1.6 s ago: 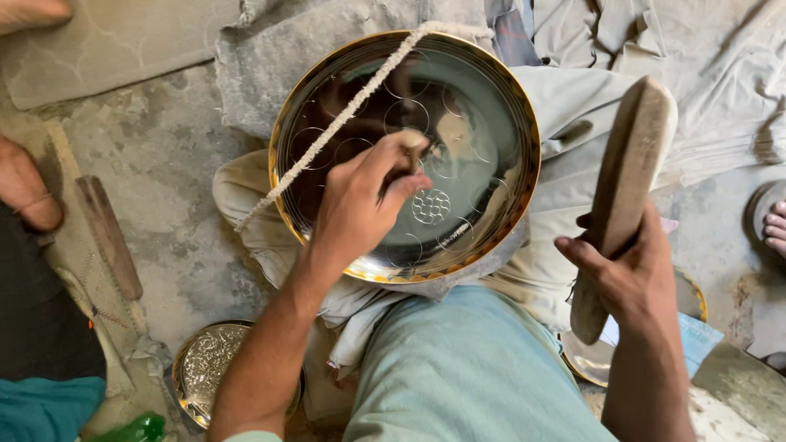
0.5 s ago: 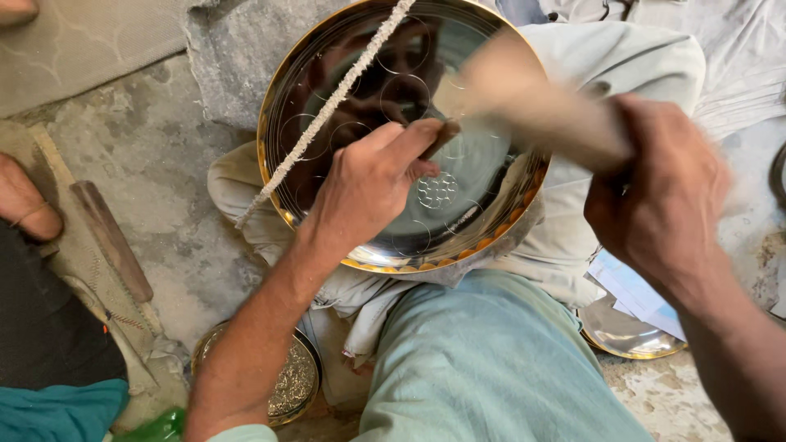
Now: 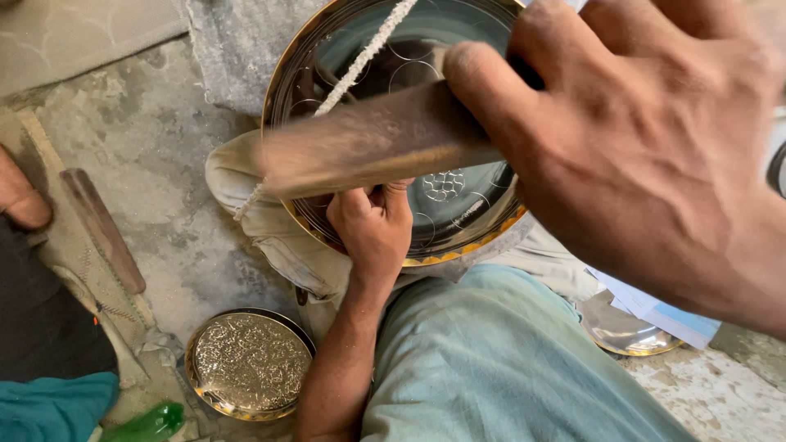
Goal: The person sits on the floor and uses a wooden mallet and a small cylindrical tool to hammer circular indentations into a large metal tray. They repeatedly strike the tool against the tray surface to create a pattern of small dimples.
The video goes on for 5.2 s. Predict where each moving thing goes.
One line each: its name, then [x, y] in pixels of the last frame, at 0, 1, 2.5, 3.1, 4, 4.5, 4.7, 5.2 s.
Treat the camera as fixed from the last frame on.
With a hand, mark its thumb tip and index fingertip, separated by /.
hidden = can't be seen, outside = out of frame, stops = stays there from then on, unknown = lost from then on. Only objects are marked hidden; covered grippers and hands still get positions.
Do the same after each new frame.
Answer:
flat wooden mallet stick: [473, 120] [603, 240] [490, 139] [682, 144] [636, 152] [522, 108] [473, 129] [649, 76]
small cylindrical punch tool: [464, 149] [500, 181] hidden [454, 142] [452, 151] [392, 168] [401, 163] [425, 151]
left hand: [408, 165]/[384, 165] [464, 166]/[490, 166] [401, 182]/[383, 178] [450, 164]/[460, 128] [433, 162]/[451, 141] [416, 167]/[392, 163] [399, 180]/[382, 180] [430, 171]/[419, 134]
right hand: [496, 104]/[516, 63] [580, 253]/[612, 221] [520, 137]/[498, 95] [611, 190]/[651, 132] [592, 202]/[624, 150] [573, 109]/[536, 64] [524, 135]/[478, 93] [612, 149]/[624, 103]

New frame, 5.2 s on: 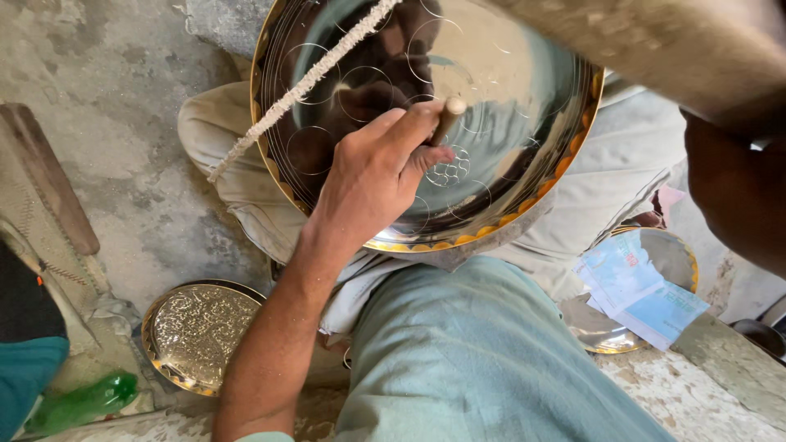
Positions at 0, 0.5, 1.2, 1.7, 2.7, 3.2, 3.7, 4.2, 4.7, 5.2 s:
flat wooden mallet stick: [712, 68] [616, 183] [693, 134] [562, 100] [714, 58] [716, 108] [590, 221] [595, 141] [530, 118] [554, 102]
small cylindrical punch tool: [443, 126] [500, 152] [466, 138] [405, 158] [430, 131] [464, 140] [507, 182] [449, 148] hidden hidden
left hand: [446, 150]/[440, 106] [456, 151]/[495, 142] [442, 155]/[463, 129] [427, 158]/[403, 151] [450, 154]/[431, 109] [453, 164]/[465, 122] [467, 172]/[500, 167] [450, 163]/[456, 124] [423, 168]/[399, 161] [428, 164]/[402, 153]
right hand: [651, 147]/[678, 96] [627, 227]/[649, 183] [622, 173]/[671, 125] [604, 145]/[582, 69] [672, 114]/[685, 49] [645, 143]/[707, 77] [592, 242]/[621, 210] [637, 163]/[661, 110] [601, 137]/[570, 65] [650, 124]/[591, 39]

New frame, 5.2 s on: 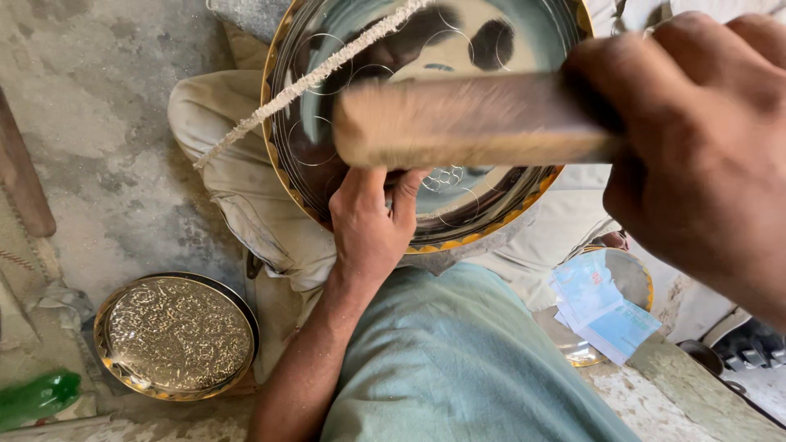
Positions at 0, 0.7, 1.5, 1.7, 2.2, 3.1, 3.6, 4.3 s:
flat wooden mallet stick: [553, 117] [600, 74] [614, 267] [584, 241] [675, 151] [516, 136] [524, 115] [640, 212]
small cylindrical punch tool: hidden [416, 152] [492, 213] [477, 175] [439, 151] hidden hidden [487, 180]
left hand: [426, 167]/[401, 154] [439, 166]/[416, 144] [455, 198]/[479, 197] [454, 185]/[470, 166] [442, 176]/[440, 140] [419, 177]/[399, 171] [429, 179]/[408, 176] [456, 188]/[478, 174]
right hand: [633, 144]/[591, 63] [620, 118]/[596, 41] [556, 263]/[594, 256] [550, 262]/[586, 238] [606, 189]/[642, 156] [594, 147]/[545, 84] [601, 129]/[550, 49] [594, 215]/[637, 196]

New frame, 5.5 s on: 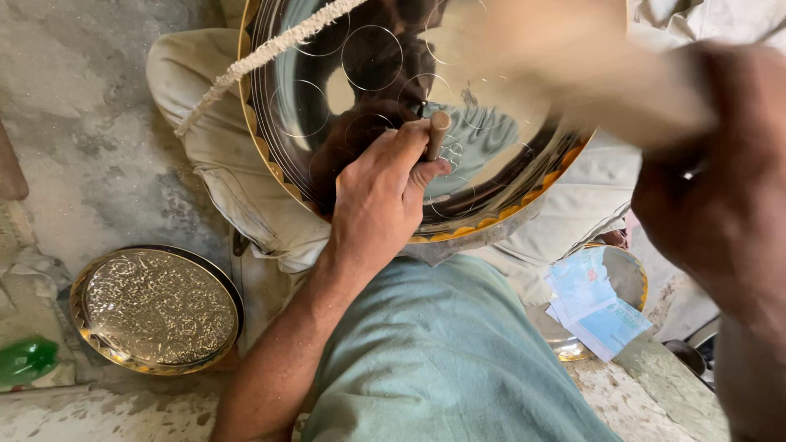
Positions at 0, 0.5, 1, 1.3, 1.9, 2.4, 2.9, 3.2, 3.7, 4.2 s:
flat wooden mallet stick: [632, 86] [545, 141] [535, 118] [589, 89] [630, 230] [653, 184] [607, 61] [536, 132] [511, 127] [600, 109]
small cylindrical punch tool: [434, 141] [431, 146] [428, 150] [426, 153] [510, 179] [430, 123] [423, 153] [427, 153] [434, 154] [440, 155]
left hand: [447, 160]/[430, 132] [420, 181]/[397, 179] [426, 172]/[398, 178] [451, 163]/[427, 151] [472, 178]/[503, 167] [458, 147]/[447, 133] [448, 164]/[425, 156] [434, 176]/[411, 169] [416, 186]/[407, 186] [458, 167]/[441, 160]
right hand: [674, 138]/[678, 97] [616, 155]/[559, 74] [615, 137]/[542, 39] [674, 109]/[628, 21] [613, 231]/[650, 213] [611, 212]/[651, 190] [658, 112]/[672, 46] [571, 91]/[549, 33] [569, 132]/[579, 9] [675, 144]/[656, 50]

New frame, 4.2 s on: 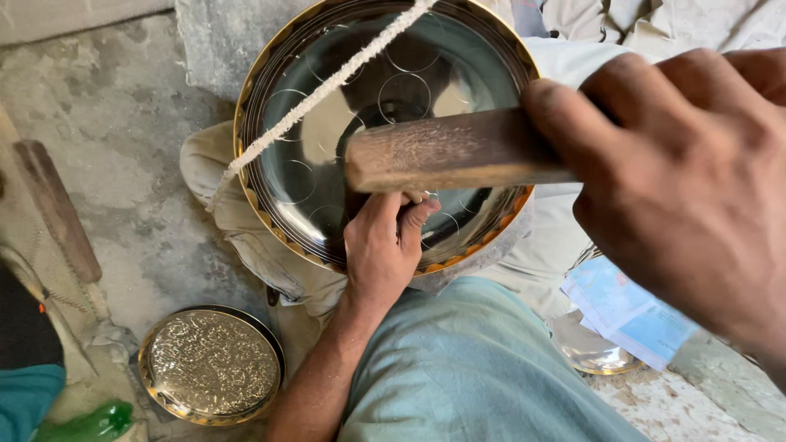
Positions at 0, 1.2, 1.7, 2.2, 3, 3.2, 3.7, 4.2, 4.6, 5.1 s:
flat wooden mallet stick: [522, 145] [596, 215] [542, 323] [542, 323] [689, 142] [557, 133] [469, 137] [422, 147] [378, 193] [354, 241]
small cylindrical punch tool: [416, 196] [310, 241] [330, 300] [338, 293] [390, 144] [402, 150] [386, 152] [363, 184] hidden hidden
left hand: [433, 204]/[419, 200] [344, 245]/[330, 234] [355, 301]/[340, 291] [370, 296]/[351, 287] [408, 167]/[384, 123] [411, 169]/[392, 133] [403, 172]/[376, 144] [392, 189]/[364, 182] [391, 194]/[367, 195] [399, 211]/[384, 214]
right hand: [592, 162]/[545, 97] [562, 224]/[611, 197] [613, 369]/[649, 332] [761, 318]/outside [626, 207]/[664, 141] [591, 156]/[585, 81] [570, 115]/[525, 41] [538, 127]/[474, 49] [493, 173]/[405, 88] [432, 199]/[348, 139]

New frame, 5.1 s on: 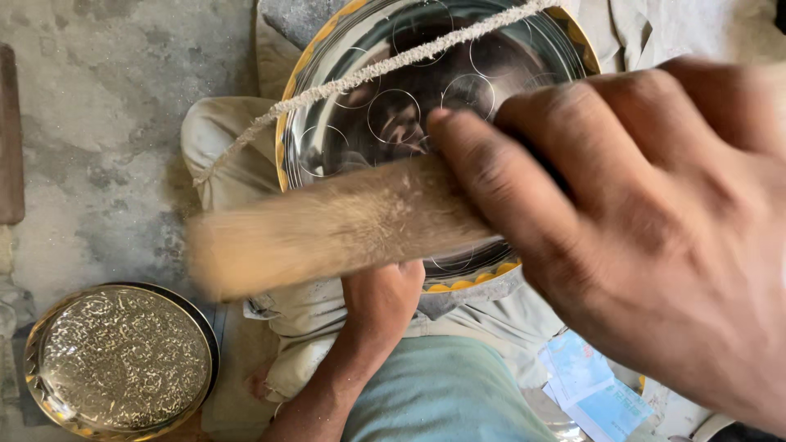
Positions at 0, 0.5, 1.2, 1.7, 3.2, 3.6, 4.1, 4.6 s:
flat wooden mallet stick: [473, 196] [517, 183] [676, 278] [704, 245] [703, 260] [615, 281] [588, 305] [599, 340]
small cylindrical punch tool: hidden hidden [401, 179] [454, 178] [522, 225] [517, 231] [521, 248] [516, 265]
left hand: [417, 224]/[399, 223] [419, 232]/[412, 225] [434, 198]/[408, 176] [475, 202]/[464, 167] [489, 227]/[517, 216] [480, 227]/[510, 221] [481, 229]/[500, 234] [491, 250]/[496, 245]
right hand: [518, 193]/[463, 98] [501, 185]/[472, 118] [625, 291]/[670, 274] [622, 299]/[672, 278] [618, 290]/[668, 264] [600, 310]/[641, 287] [573, 338]/[610, 312] [551, 354]/[604, 339]

